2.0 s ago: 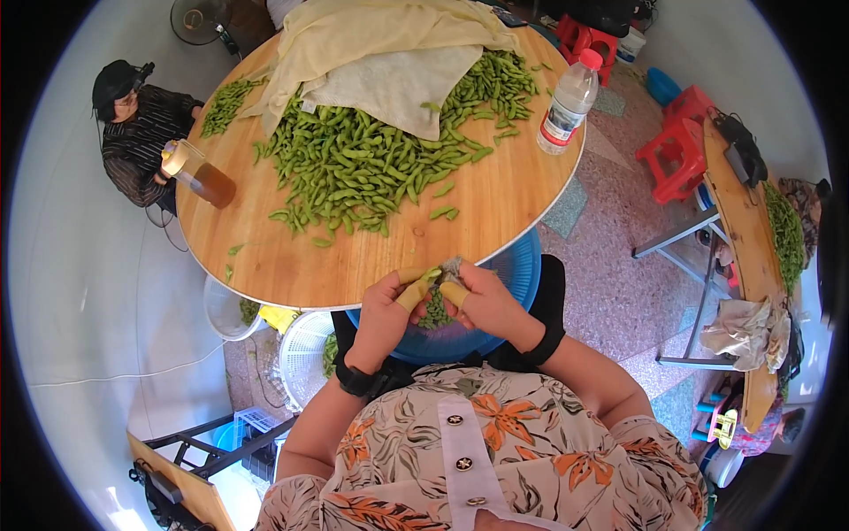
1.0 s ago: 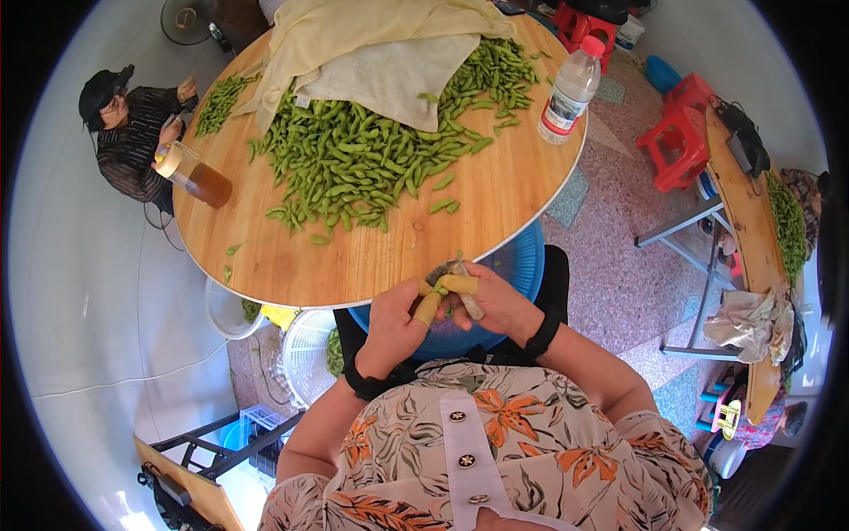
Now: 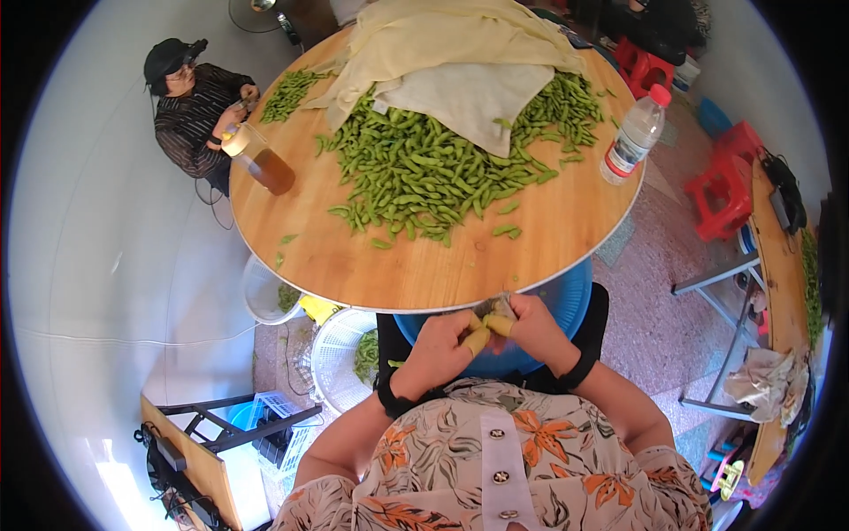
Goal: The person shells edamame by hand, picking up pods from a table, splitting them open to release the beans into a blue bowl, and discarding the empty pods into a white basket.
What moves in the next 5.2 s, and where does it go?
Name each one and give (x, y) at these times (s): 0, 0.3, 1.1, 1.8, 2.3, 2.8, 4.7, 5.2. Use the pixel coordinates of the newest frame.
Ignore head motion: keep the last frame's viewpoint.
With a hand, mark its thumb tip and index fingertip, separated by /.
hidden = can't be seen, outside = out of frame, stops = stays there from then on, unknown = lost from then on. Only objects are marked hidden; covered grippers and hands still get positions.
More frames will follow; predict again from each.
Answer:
small metal blade with wrapped handle: (495, 305) (492, 325) (494, 271) (507, 278) (508, 287) (511, 292) (513, 282) (503, 297)
green edamame pod: hidden hidden (478, 278) (483, 283) (490, 291) (483, 300) (486, 307) (488, 320)
left hand: (483, 334)/(475, 342) (416, 330)/(407, 324) (471, 290)/(470, 277) (470, 292)/(486, 272) (481, 304)/(482, 286) (471, 296)/(476, 296) (475, 320)/(475, 313) (480, 328)/(480, 320)
right hand: (488, 320)/(484, 322) (487, 332)/(491, 325) (487, 287)/(479, 290) (501, 295)/(492, 296) (501, 296)/(491, 299) (498, 309)/(496, 310) (502, 299)/(505, 285) (491, 307)/(486, 313)

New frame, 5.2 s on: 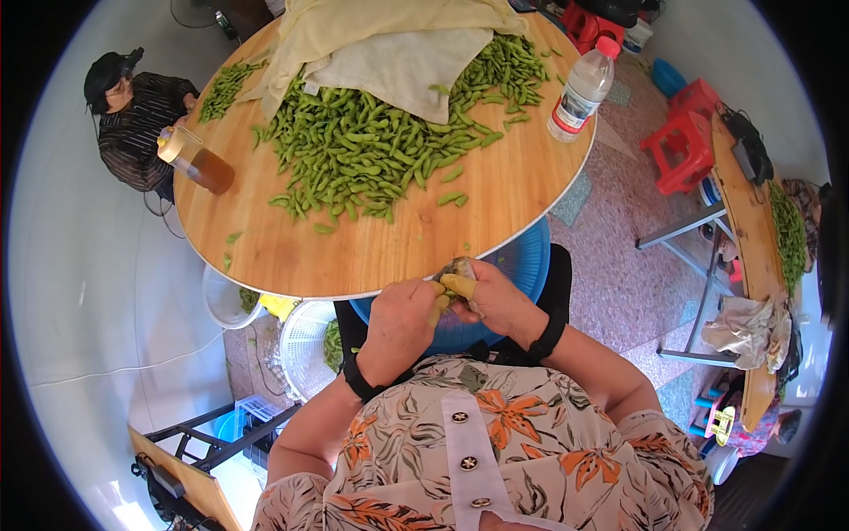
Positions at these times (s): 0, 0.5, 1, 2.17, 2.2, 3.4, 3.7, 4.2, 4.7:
small metal blade with wrapped handle: (456, 268) (456, 269) (447, 297) (453, 247) (452, 248) (452, 262) (465, 256) (460, 260) (474, 260)
green edamame pod: (443, 293) (443, 289) (364, 331) hidden hidden hidden hidden hidden hidden
green edamame pod: hidden hidden hidden (431, 251) (430, 252) (437, 277) (437, 277) (445, 277) (450, 268)
left hand: (436, 303)/(435, 295) (442, 298)/(435, 293) (369, 325)/(363, 314) (429, 271)/(429, 243) (428, 270)/(429, 242) (434, 288)/(429, 271) (433, 289)/(437, 279) (441, 283)/(445, 281) (439, 275)/(440, 268)
right hand: (445, 279)/(440, 287) (451, 292)/(443, 282) (449, 311)/(449, 299) (446, 267)/(440, 269) (446, 267)/(440, 269) (450, 277)/(445, 283) (451, 280)/(447, 278) (450, 270)/(447, 271) (453, 276)/(456, 270)

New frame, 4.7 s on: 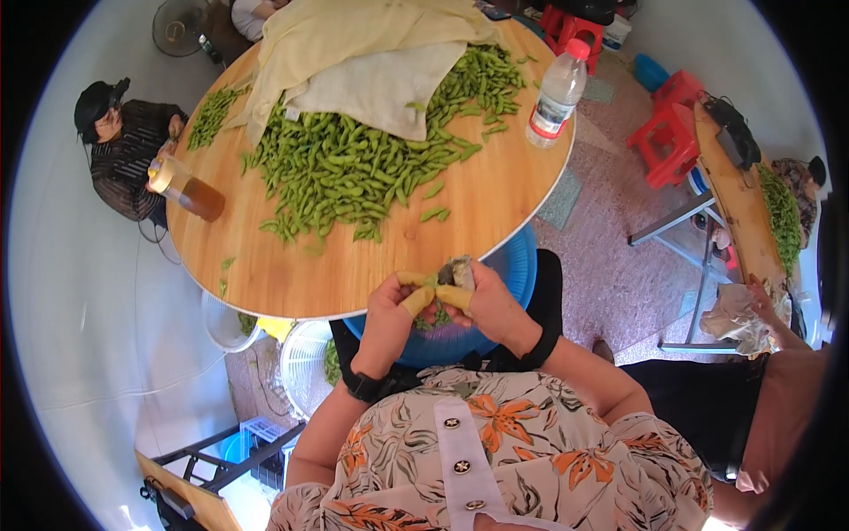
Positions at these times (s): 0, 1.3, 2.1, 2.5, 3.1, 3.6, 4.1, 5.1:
small metal blade with wrapped handle: (456, 272) (454, 269) (443, 298) (412, 251) (435, 253) (439, 264) (440, 260) (434, 288)
green edamame pod: hidden hidden hidden (377, 224) (412, 257) (422, 278) (423, 265) (422, 308)
left hand: (423, 289)/(425, 282) (439, 304)/(430, 300) (332, 163)/(341, 149) (370, 228)/(369, 215) (398, 268)/(407, 245) (409, 290)/(419, 263) (415, 283)/(411, 265) (420, 314)/(418, 294)
right hand: (437, 289)/(440, 283) (444, 287)/(446, 284) (441, 320)/(448, 321) (417, 269)/(412, 279) (429, 272)/(425, 281) (433, 282)/(425, 286) (429, 274)/(425, 280) (436, 309)/(437, 294)

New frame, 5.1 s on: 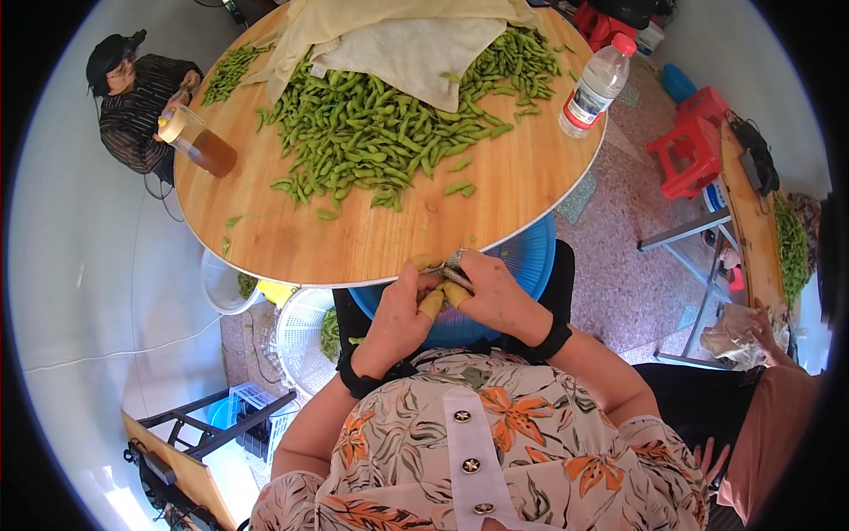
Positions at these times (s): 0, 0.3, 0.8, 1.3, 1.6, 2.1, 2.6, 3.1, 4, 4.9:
small metal blade with wrapped handle: (454, 265) (461, 266) (453, 274) (457, 279) (469, 283) (466, 219) (466, 230) (464, 251) (471, 255) (457, 272)
green edamame pod: hidden hidden hidden hidden hidden (450, 216) (442, 226) (446, 257) (444, 261) (441, 296)
left hand: (436, 291)/(436, 270) (440, 296)/(435, 297) (437, 310)/(434, 312) (405, 194)/(401, 186) (431, 183)/(424, 170) (437, 240)/(440, 212) (431, 243)/(442, 215) (434, 268)/(450, 249) (428, 261)/(432, 260) (439, 306)/(437, 298)
right hand: (453, 288)/(456, 272) (465, 284)/(462, 271) (443, 298)/(440, 294) (452, 300)/(450, 289) (466, 299)/(466, 300) (459, 230)/(453, 244) (460, 246)/(454, 257) (460, 262)/(451, 263) (455, 277)/(455, 262) (447, 298)/(446, 290)

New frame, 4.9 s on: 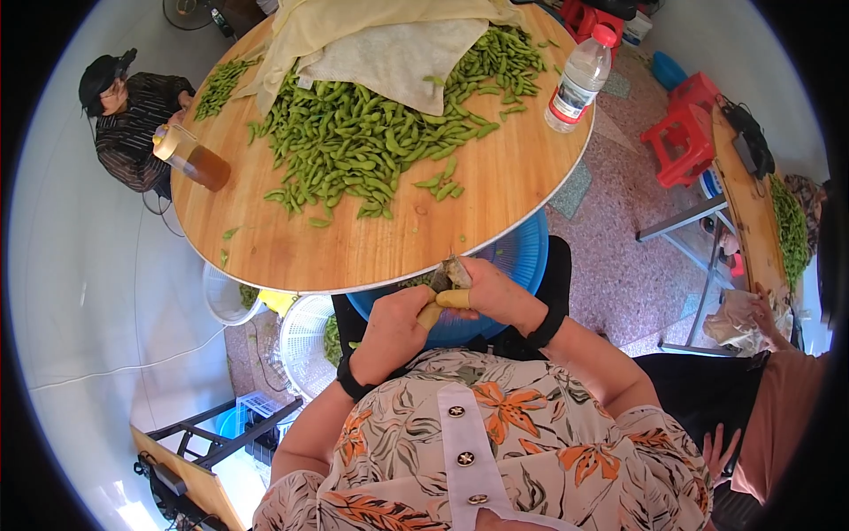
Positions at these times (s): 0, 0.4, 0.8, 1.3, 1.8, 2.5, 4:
small metal blade with wrapped handle: (450, 273) (436, 276) (451, 262) (457, 261) (449, 270) (420, 224) (468, 252)
green edamame pod: (435, 297) (436, 294) (429, 285) (433, 287) (369, 333) hidden hidden
left hand: (434, 307)/(431, 299) (430, 305)/(426, 300) (430, 297)/(428, 286) (425, 301)/(424, 296) (365, 221)/(368, 204) (391, 229)/(397, 203) (339, 362)/(340, 355)
right hand: (441, 299)/(439, 291) (441, 296)/(433, 276) (442, 287)/(445, 269) (449, 279)/(450, 284) (445, 290)/(450, 292) (421, 238)/(414, 245) (469, 264)/(467, 270)

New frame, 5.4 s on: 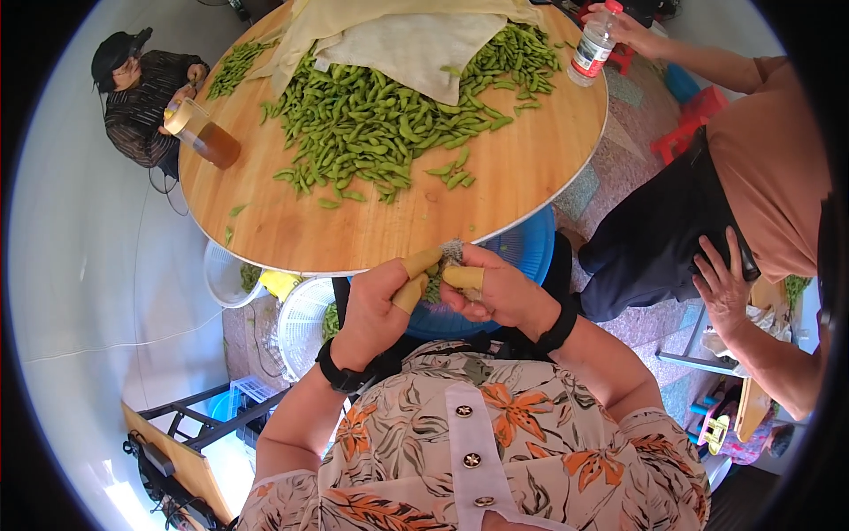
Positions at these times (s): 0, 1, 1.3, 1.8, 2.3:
small metal blade with wrapped handle: (451, 252) (456, 259) (459, 257) (452, 265) (501, 257)
green edamame pod: (435, 267) (436, 274) (441, 278) (436, 287) hidden
left hand: (419, 279)/(431, 253) (435, 285)/(430, 279) (439, 289)/(432, 283) (438, 291)/(431, 284) (403, 309)/(403, 300)
right hand: (449, 272)/(437, 273) (448, 277)/(447, 274) (451, 276)/(451, 269) (444, 283)/(444, 283) (496, 275)/(493, 269)

